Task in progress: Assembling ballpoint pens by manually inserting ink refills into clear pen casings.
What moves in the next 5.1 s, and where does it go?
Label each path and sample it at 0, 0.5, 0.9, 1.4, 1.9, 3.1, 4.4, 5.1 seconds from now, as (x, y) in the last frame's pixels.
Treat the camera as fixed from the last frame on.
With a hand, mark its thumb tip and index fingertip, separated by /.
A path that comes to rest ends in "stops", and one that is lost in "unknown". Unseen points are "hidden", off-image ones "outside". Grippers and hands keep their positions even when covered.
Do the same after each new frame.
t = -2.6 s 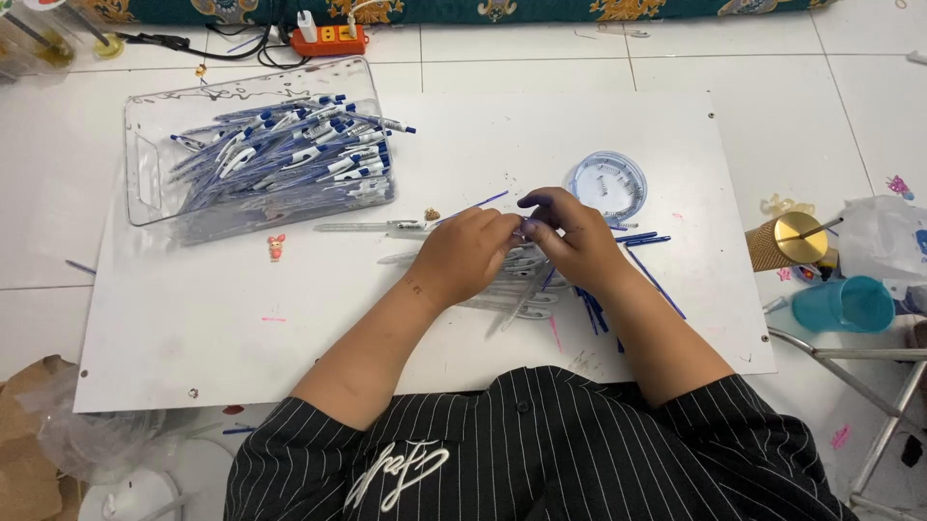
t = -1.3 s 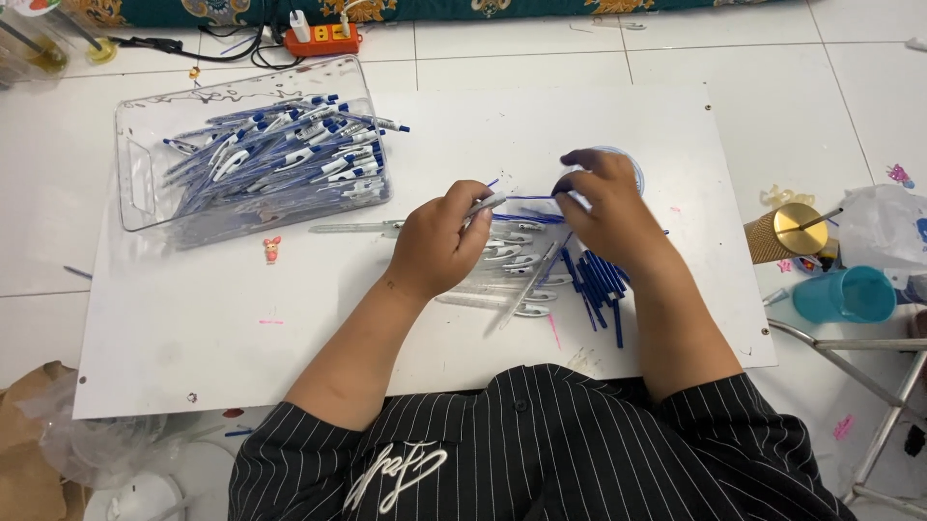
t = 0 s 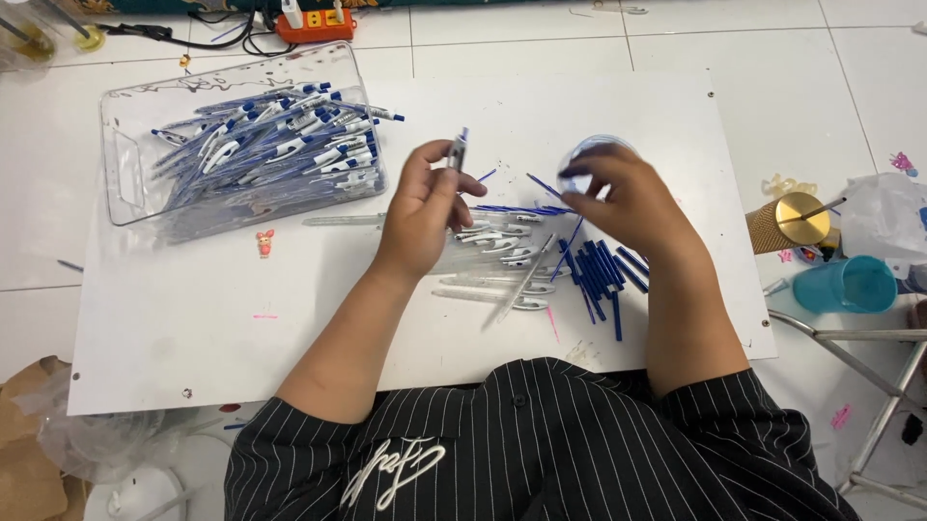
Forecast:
clear pen casing with white clip: (453, 166) (453, 181) (452, 176) (443, 180) (450, 190) (467, 193) (503, 222) (500, 218)
thin blue ink refill: (455, 164) (454, 178) (453, 173) (444, 177) (451, 187) (468, 192) hidden hidden
short dark blue pen plunger: hidden hidden hidden hidden (589, 221) (564, 176) (563, 201) (548, 196)
left hand: (448, 171)/(456, 148) (448, 194)/(457, 167) (450, 189)/(458, 161) (439, 180)/(445, 152) (449, 182)/(454, 157) (457, 177)/(445, 153) (501, 229)/(511, 183) (494, 233)/(497, 166)
right hand: (569, 199)/(564, 168) (589, 259)/(588, 241) (579, 253)/(580, 231) (569, 256)/(568, 235) (595, 237)/(588, 211) (564, 182)/(564, 165) (548, 210)/(554, 190) (555, 192)/(553, 186)

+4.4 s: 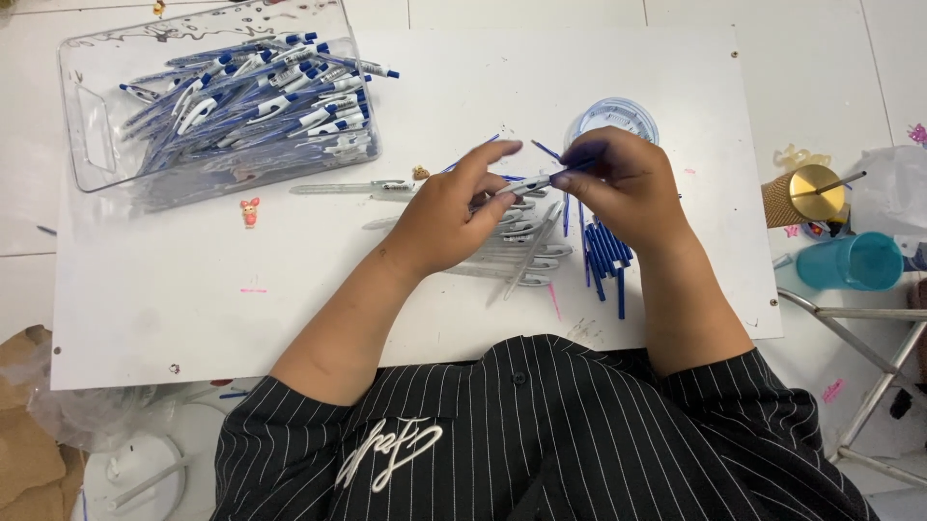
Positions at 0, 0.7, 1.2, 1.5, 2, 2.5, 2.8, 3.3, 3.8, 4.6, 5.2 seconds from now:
clear pen casing with white clip: (507, 191) (504, 188) (393, 122) (319, 78) (239, 79) stops
clear pen casing with white clip: hidden hidden hidden hidden hidden (468, 182) (481, 174) (488, 184) (474, 158) (480, 165) (498, 188)
thin blue ink refill: hidden hidden hidden hidden hidden hidden hidden hidden (562, 157) (560, 177) (576, 193)
left hand: (504, 199)/(517, 147) (497, 204)/(502, 128) (467, 165)/(492, 134) (327, 98)/(348, 58) (467, 209)/(464, 187) (478, 178)/(483, 171) (490, 165)/(493, 164) (498, 177)/(498, 175) (477, 157)/(481, 152) (485, 156)/(495, 153) (508, 180)/(521, 182)
right hand: (556, 179)/(563, 157) (564, 158)/(562, 152) (567, 137)/(558, 123) (611, 109)/(608, 102) (638, 108)/(640, 103) (607, 132)/(610, 120) (539, 178)/(530, 166) (533, 179)/(523, 169) (578, 172)/(584, 166) (564, 177)/(549, 164) (573, 156)/(534, 173)

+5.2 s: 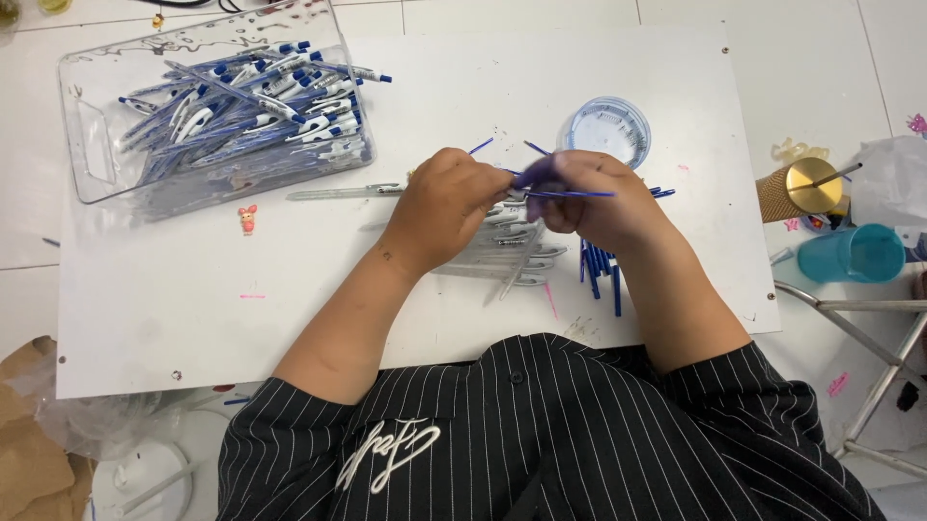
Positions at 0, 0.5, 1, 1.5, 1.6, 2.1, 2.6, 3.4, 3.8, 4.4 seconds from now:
clear pen casing with white clip: (490, 191) (437, 136) (466, 149) (465, 166) (464, 162) (464, 166) (460, 173) (481, 175) (490, 182) (492, 186)
short dark blue pen plunger: hidden hidden hidden (632, 197) (632, 195) (603, 198) (588, 157) (545, 154) (540, 174) (540, 171)
left hand: (500, 183)/(513, 184) (435, 135)/(446, 129) (467, 151)/(477, 137) (461, 159)/(465, 155) (457, 156)/(459, 152) (463, 157)/(460, 155) (458, 162)/(475, 138) (483, 172)/(501, 154) (490, 186)/(506, 170) (496, 199)/(485, 116)
right hand: (563, 157)/(526, 175) (592, 176)/(596, 165) (550, 219)/(535, 195) (654, 187)/(654, 174) (657, 197)/(649, 179) (616, 206)/(610, 180) (595, 165)/(589, 149) (562, 149)/(558, 142) (543, 165)/(542, 159) (547, 164)/(536, 153)

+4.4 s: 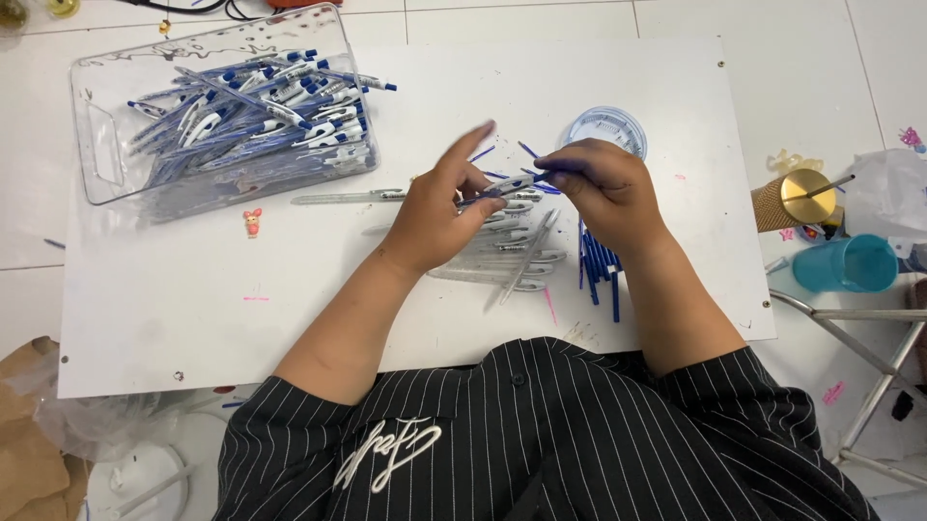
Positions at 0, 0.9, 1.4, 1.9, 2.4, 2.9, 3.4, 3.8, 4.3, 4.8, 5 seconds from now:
clear pen casing with white clip: (495, 191) (497, 193) (503, 192) (507, 191) (383, 125) (327, 130) (274, 134) stops
clear pen casing with white clip: hidden hidden hidden hidden (480, 195) (480, 195) (480, 195) (480, 195) (483, 189) (499, 150) (496, 148)
left hand: (499, 204)/(490, 123) (497, 200)/(503, 154) (494, 194)/(501, 164) (497, 200)/(496, 182) (408, 111)/(414, 98) (354, 131)/(368, 105) (455, 199)/(460, 188) (455, 196)/(461, 191) (456, 196)/(462, 187) (451, 159)/(464, 155) (447, 157)/(461, 155)
right hand: (550, 170)/(539, 159) (541, 172)/(538, 178) (551, 167)/(535, 187) (553, 166)/(549, 176) (603, 135)/(598, 124) (610, 114)/(610, 118) (621, 140)/(625, 127) (612, 143)/(611, 128) (592, 143)/(591, 134) (571, 137)/(561, 132) (572, 136)/(562, 131)

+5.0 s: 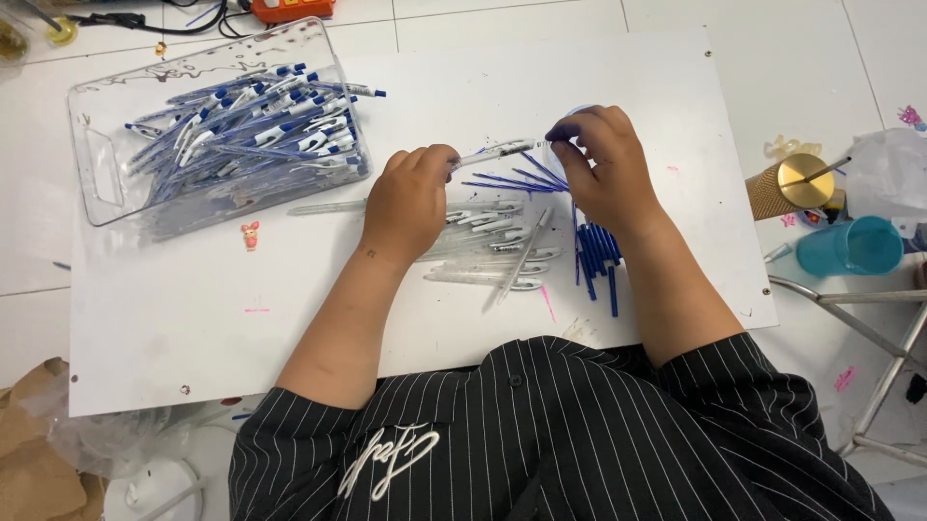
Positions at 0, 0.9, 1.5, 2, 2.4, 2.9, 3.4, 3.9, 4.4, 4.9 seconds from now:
clear pen casing with white clip: (485, 155) (492, 161) (472, 138) (486, 158) (497, 170) (480, 147) (484, 152) (498, 169) stops
thin blue ink refill: (547, 171) (547, 171) (548, 136) (627, 119) (598, 127) (477, 149) (481, 155) hidden hidden hidden
short dark blue pen plunger: hidden hidden hidden (591, 207) (591, 207) (590, 206) (574, 154) (568, 143) (571, 141) (557, 153)
left hand: (437, 166)/(451, 163) (460, 173)/(460, 171) (452, 164)/(448, 158) (463, 174)/(461, 171) (471, 183)/(471, 179) (455, 171)/(450, 170) (461, 174)/(457, 172) (477, 189)/(469, 180) stops
right hand: (559, 139)/(548, 134) (547, 149)/(545, 142) (555, 146)/(558, 123) (640, 117)/(611, 118) (593, 133)/(568, 127) (607, 207)/(600, 190) (580, 171)/(575, 147) (598, 130)/(609, 108) (600, 121)/(605, 113) (555, 141)/(559, 134)

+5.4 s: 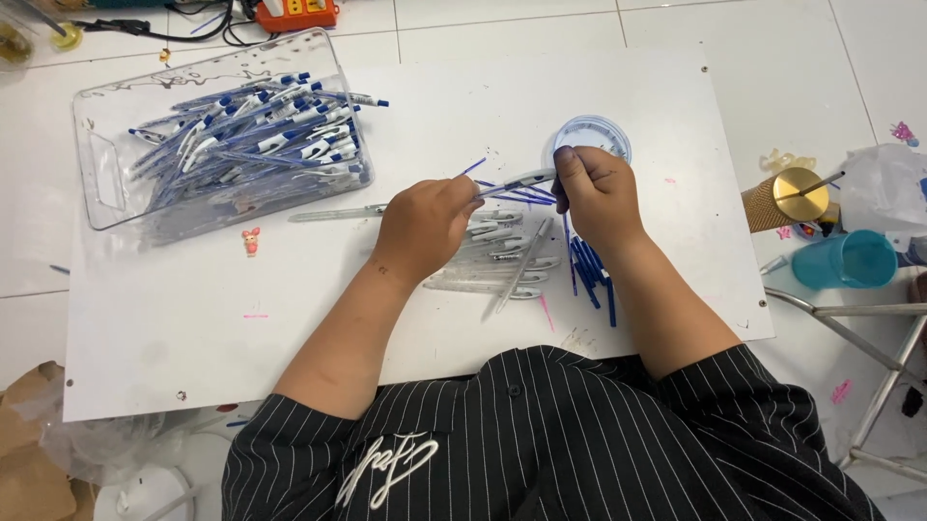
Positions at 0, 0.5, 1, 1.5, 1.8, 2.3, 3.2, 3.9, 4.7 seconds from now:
clear pen casing with white clip: (507, 185) (499, 181) (244, 114) hidden hidden hidden (266, 160) stops
clear pen casing with white clip: hidden hidden (468, 215) (468, 215) (468, 215) (475, 211) (498, 178) (496, 177) (503, 187)
left hand: (472, 195)/(470, 200) (466, 190)/(468, 191) (220, 154)/(222, 113) (361, 134)/(373, 119) (450, 215)/(453, 213) (453, 213)/(456, 204) (470, 187)/(487, 169) (465, 185)/(481, 167) (469, 196)/(488, 185)
right hand: (561, 146)/(549, 190) (581, 128)/(548, 175) (651, 112)/(642, 96) (615, 122)/(623, 102) (611, 142)/(607, 138) (609, 158)/(613, 145) (560, 155)/(549, 151) (553, 163)/(534, 153) (556, 168)/(531, 146)

